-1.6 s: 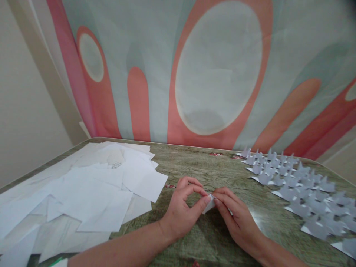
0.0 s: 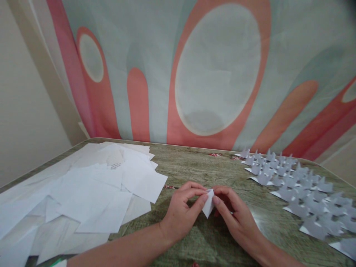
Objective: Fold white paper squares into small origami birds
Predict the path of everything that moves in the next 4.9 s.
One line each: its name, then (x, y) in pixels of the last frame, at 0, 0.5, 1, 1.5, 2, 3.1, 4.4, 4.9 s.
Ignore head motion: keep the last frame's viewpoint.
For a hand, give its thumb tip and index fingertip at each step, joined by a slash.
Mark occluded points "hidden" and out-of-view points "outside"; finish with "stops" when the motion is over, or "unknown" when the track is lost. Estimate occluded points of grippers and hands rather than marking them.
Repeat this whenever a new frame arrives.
small folded white paper square: (209, 203) (209, 199) (209, 203) (209, 204) (208, 207) (210, 214) (212, 200) (212, 204)
left hand: (207, 197)/(212, 197) (206, 197)/(211, 198) (206, 197)/(208, 199) (206, 198)/(207, 199) (206, 195)/(206, 194) (207, 200)/(210, 201) (217, 208)/(214, 204) (210, 205)/(213, 206)
right hand: (215, 201)/(212, 197) (215, 199)/(211, 202) (214, 199)/(213, 203) (214, 199)/(213, 204) (214, 200)/(212, 205) (212, 202)/(213, 209) (217, 194)/(215, 199) (218, 196)/(220, 195)

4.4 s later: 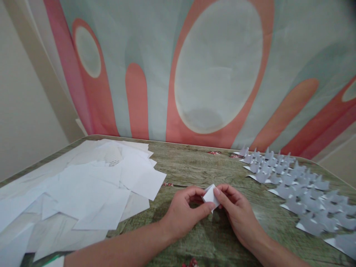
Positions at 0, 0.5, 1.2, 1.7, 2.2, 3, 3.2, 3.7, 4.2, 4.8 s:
small folded white paper square: (211, 197) (211, 201) (210, 201) (203, 197) (204, 193) (201, 198) (204, 194) (207, 191) (206, 191) (204, 197)
left hand: (215, 206)/(212, 201) (209, 202)/(211, 203) (204, 202)/(207, 203) (202, 198)/(202, 184) (207, 198)/(205, 194) (208, 201)/(207, 204) (207, 202)/(205, 196) (206, 199)/(211, 195) (204, 198)/(208, 196) (204, 202)/(201, 191)
right hand: (216, 191)/(214, 196) (217, 193)/(218, 192) (214, 197)/(209, 196) (212, 196)/(208, 197) (214, 192)/(210, 193) (212, 198)/(211, 203) (215, 193)/(212, 196) (217, 191)/(214, 194) (216, 196)/(212, 197) (215, 201)/(210, 199)

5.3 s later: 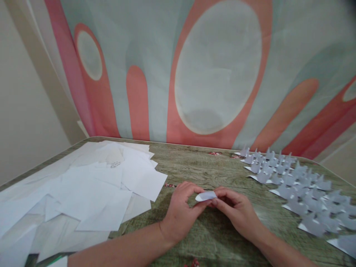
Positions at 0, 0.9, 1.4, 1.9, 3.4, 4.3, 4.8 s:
small folded white paper square: (206, 197) (213, 205) (213, 193) (210, 194) (210, 194) (210, 187) (210, 186)
left hand: (211, 201)/(206, 198) (213, 207)/(212, 204) (204, 200)/(204, 174) (207, 196)/(206, 197) (211, 199)/(207, 188) (210, 200)/(204, 189) (207, 194)/(204, 181)
right hand: (212, 201)/(208, 200) (210, 208)/(205, 207) (216, 192)/(218, 200) (221, 182)/(219, 199) (216, 189)/(209, 195) (218, 189)/(217, 196) (220, 189)/(220, 199)

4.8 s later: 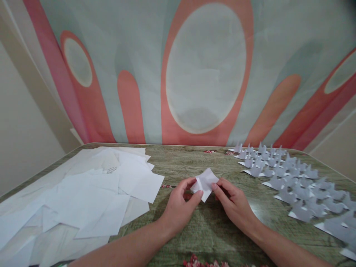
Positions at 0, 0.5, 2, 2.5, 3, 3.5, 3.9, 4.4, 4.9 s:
small folded white paper square: (205, 184) (203, 182) (205, 197) (206, 195) (205, 196) (206, 198) (204, 198) (204, 192) (205, 192)
left hand: (202, 192)/(199, 180) (192, 181)/(197, 177) (199, 195)/(203, 189) (198, 190)/(202, 187) (200, 188)/(201, 187) (201, 196)/(204, 191) (198, 196)/(203, 191) (201, 178)/(203, 183) (205, 184)/(204, 182)
right hand: (214, 186)/(215, 196) (215, 184)/(215, 193) (215, 195)/(204, 190) (219, 193)/(206, 188) (220, 194)/(203, 191) (211, 187)/(205, 190) (208, 192)/(204, 196) (208, 185)/(205, 190) (208, 183)/(206, 189)

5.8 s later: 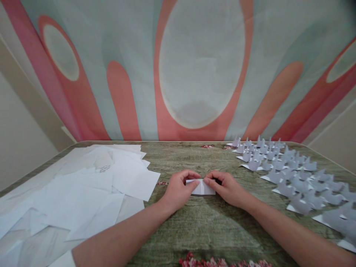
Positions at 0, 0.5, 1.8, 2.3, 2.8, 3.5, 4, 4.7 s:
small folded white paper square: (201, 187) (200, 183) (202, 182) (198, 179) stops
left hand: (199, 182)/(200, 178) (199, 180)/(201, 179) (198, 180)/(205, 175) (196, 177)/(199, 172) (196, 175)/(198, 170) stops
right hand: (206, 181)/(205, 186) (208, 175)/(209, 182) (211, 172)/(211, 170) (207, 183)/(204, 176) (207, 184)/(202, 175) stops

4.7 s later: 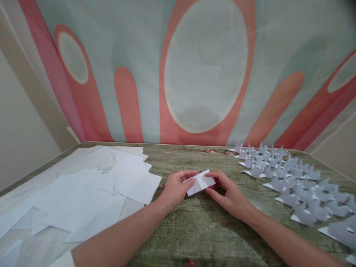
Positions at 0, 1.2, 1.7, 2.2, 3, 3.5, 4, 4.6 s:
small folded white paper square: (200, 182) (203, 186) (204, 191) (203, 191) (205, 193) (205, 192) (201, 188) (197, 187)
left hand: (199, 180)/(198, 174) (202, 183)/(203, 180) (206, 191)/(205, 182) (206, 192)/(205, 183) (208, 193)/(206, 187) (205, 188)/(206, 189) (200, 179)/(200, 183) (197, 177)/(197, 181)
right hand: (209, 190)/(206, 178) (212, 185)/(206, 180) (210, 184)/(208, 182) (211, 185)/(208, 185) (210, 186)/(207, 184) (210, 187)/(205, 186) (211, 186)/(205, 189) (206, 188)/(207, 188)

